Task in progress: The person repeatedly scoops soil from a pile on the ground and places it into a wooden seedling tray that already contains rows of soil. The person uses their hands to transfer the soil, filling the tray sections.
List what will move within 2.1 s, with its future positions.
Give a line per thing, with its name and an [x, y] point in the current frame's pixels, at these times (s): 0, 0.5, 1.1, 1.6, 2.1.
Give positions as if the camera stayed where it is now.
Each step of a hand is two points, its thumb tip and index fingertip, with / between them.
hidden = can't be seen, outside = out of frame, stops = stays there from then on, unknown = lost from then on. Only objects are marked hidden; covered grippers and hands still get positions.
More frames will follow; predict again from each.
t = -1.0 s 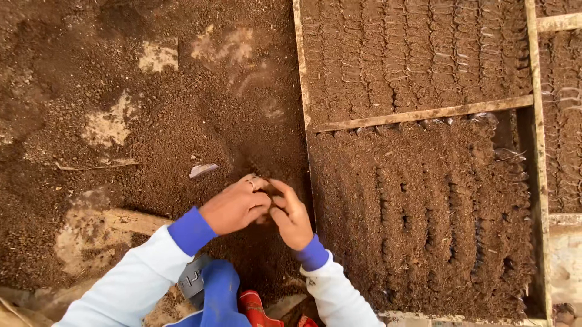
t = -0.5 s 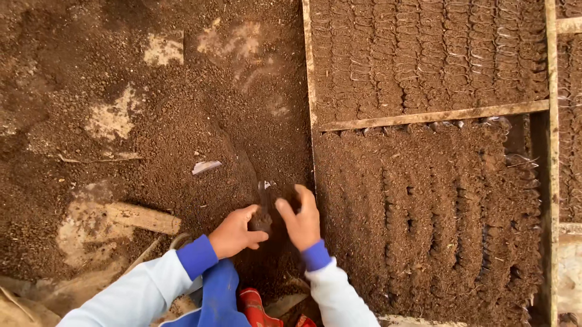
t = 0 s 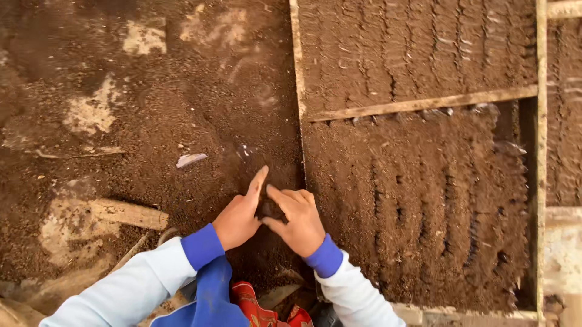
soil-filled small plastic bag: [268, 207] [512, 127] [498, 140] stops
empty clear plastic bag: [246, 153] [246, 153] [246, 153] [247, 170] [195, 167]
left hand: [260, 217]/[264, 169] [255, 208]/[258, 171] [236, 214]/[246, 188] [245, 197]/[238, 179] [194, 173]/[195, 174]
right hand: [269, 220]/[271, 189] [512, 136]/[499, 123] [269, 162]/[272, 142] [252, 166]/[250, 171] [240, 106]/[244, 82]

